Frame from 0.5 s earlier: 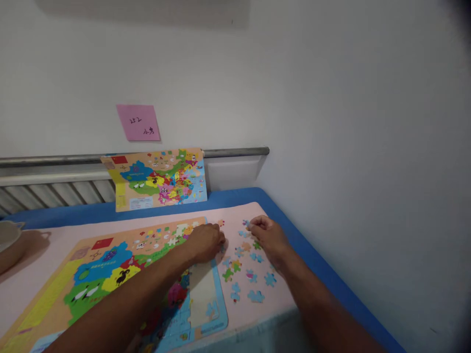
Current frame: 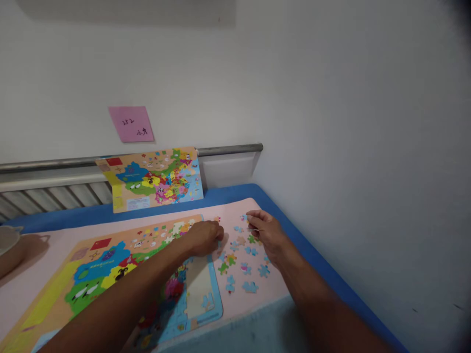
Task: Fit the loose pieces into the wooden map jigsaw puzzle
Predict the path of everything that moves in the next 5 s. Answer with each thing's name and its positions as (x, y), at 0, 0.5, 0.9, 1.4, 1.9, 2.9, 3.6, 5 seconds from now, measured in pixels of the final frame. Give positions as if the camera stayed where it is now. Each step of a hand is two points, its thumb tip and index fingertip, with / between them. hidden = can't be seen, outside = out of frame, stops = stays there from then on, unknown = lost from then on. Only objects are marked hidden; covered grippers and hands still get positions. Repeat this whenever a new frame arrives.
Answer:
light blue jigsaw piece with pink and dark markings: (245, 218) (213, 242) (186, 287) (183, 295) (181, 299) (181, 298) (177, 298) (226, 234)
light blue jigsaw piece with small red mark: (197, 263) (179, 280) (169, 292) (171, 297) (172, 297) (173, 297) (171, 294) (176, 303)
left hand: (214, 242)/(218, 242) (172, 282)/(169, 280) (160, 290)/(159, 292) (162, 297)/(163, 298) unknown
right hand: (247, 216)/(248, 216) (213, 241)/(218, 241) (178, 287)/(185, 281) (177, 297)/(177, 294) (176, 300)/(176, 296) (177, 298)/(177, 292) (176, 300)/(173, 289) (225, 234)/(224, 231)

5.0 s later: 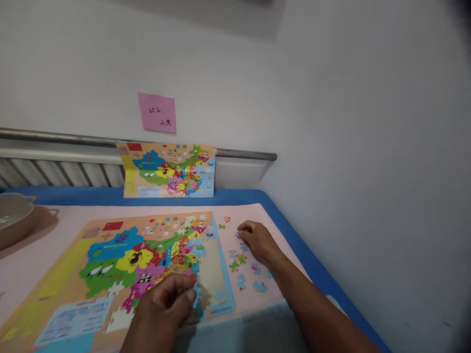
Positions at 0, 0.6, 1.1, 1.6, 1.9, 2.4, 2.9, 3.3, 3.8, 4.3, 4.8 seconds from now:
light blue jigsaw piece with pink and dark markings: (239, 234) (234, 234) (236, 233) (253, 221) (259, 223) (262, 221) (242, 230) (208, 264) (203, 266) (203, 266) (269, 218)
light blue jigsaw piece with small red mark: (197, 292) (192, 285) (192, 285) (209, 266) hidden hidden hidden hidden hidden hidden (237, 240)
light blue jigsaw piece: (248, 231) (248, 231) (248, 231) (248, 231) (248, 231) (237, 231) (222, 230) (197, 260) (195, 262) (195, 263) (220, 244)
left hand: (198, 288)/(194, 290) (187, 282)/(187, 283) (186, 281)/(186, 283) (207, 262)/(206, 266) (229, 237)/(236, 237) (248, 232)/(250, 231) (227, 234)/(221, 228) (203, 256)/(196, 260) (199, 259)/(192, 263) (201, 260)/(193, 262) (224, 246)/(219, 245)
right hand: (240, 234)/(238, 231) (236, 232)/(232, 232) (238, 232)/(233, 231) (252, 221)/(252, 218) (259, 222)/(259, 220) (262, 221)/(262, 218) (242, 230)/(242, 228) (208, 264)/(210, 266) (203, 266)/(205, 269) (202, 268)/(204, 270) (267, 218)/(270, 217)

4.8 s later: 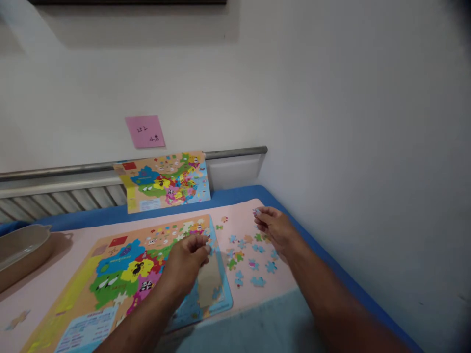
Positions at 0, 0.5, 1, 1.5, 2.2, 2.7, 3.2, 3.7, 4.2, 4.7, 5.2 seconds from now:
light blue jigsaw piece with pink and dark markings: (257, 212) (271, 204) (266, 206) (260, 209) (250, 216) (241, 232) (242, 234) (241, 236) (234, 238) (232, 238) (225, 235)
light blue jigsaw piece with small red mark: (233, 238) (233, 238) (233, 238) (233, 238) (232, 240) (231, 238) (231, 238) (232, 239) (230, 239) (227, 239) (219, 240)
light blue jigsaw piece: (209, 244) (240, 227) stops
left hand: (211, 245)/(208, 245) (235, 225)/(240, 223) (236, 225)/(241, 223) (220, 237)/(227, 240) (224, 248)/(226, 249) (217, 240)/(222, 238) (218, 239)/(223, 236) (221, 242)/(224, 240) (221, 241)/(226, 237) (218, 240)/(224, 237) (213, 238)/(214, 235)
right hand: (254, 211)/(258, 211) (269, 205)/(273, 203) (264, 207)/(268, 206) (258, 209)/(262, 208) (249, 217)/(251, 215) (245, 234)/(242, 231) (248, 233)/(241, 233) (247, 233)/(242, 233) (237, 235)/(236, 238) (238, 238)/(234, 237) (225, 236)/(226, 231)

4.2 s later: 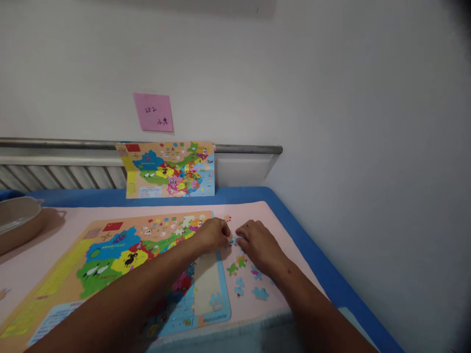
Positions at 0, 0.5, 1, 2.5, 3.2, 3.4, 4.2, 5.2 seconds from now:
light blue jigsaw piece with pink and dark markings: (238, 240) (235, 241) (232, 238) (224, 246) (219, 251) (240, 230) (253, 230) (257, 228)
light blue jigsaw piece with small red mark: (233, 241) (230, 240) (223, 241) (212, 249) (214, 249) (214, 246) (233, 247) hidden
left hand: (223, 241)/(228, 238) (220, 241)/(227, 238) (216, 239)/(218, 235) (207, 244)/(205, 245) (209, 247)/(208, 247) (210, 243)/(211, 241) (226, 243)/(233, 245) (242, 238)/(248, 238)
right hand: (241, 238)/(240, 241) (242, 242)/(238, 240) (232, 239)/(232, 234) (223, 247)/(225, 243) (219, 250)/(223, 247) (239, 230)/(243, 227) (252, 228)/(254, 226) (257, 224)/(259, 223)

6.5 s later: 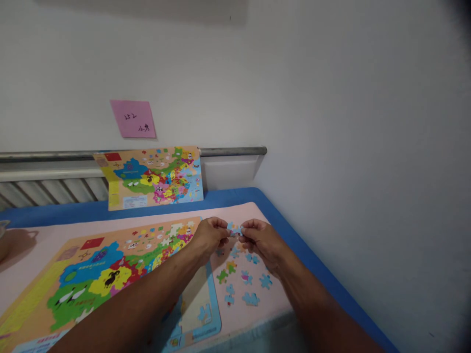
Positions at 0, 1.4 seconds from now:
light blue jigsaw piece with pink and dark markings: (238, 231) (246, 226)
left hand: (230, 232)/(227, 226) (221, 245)/(226, 244)

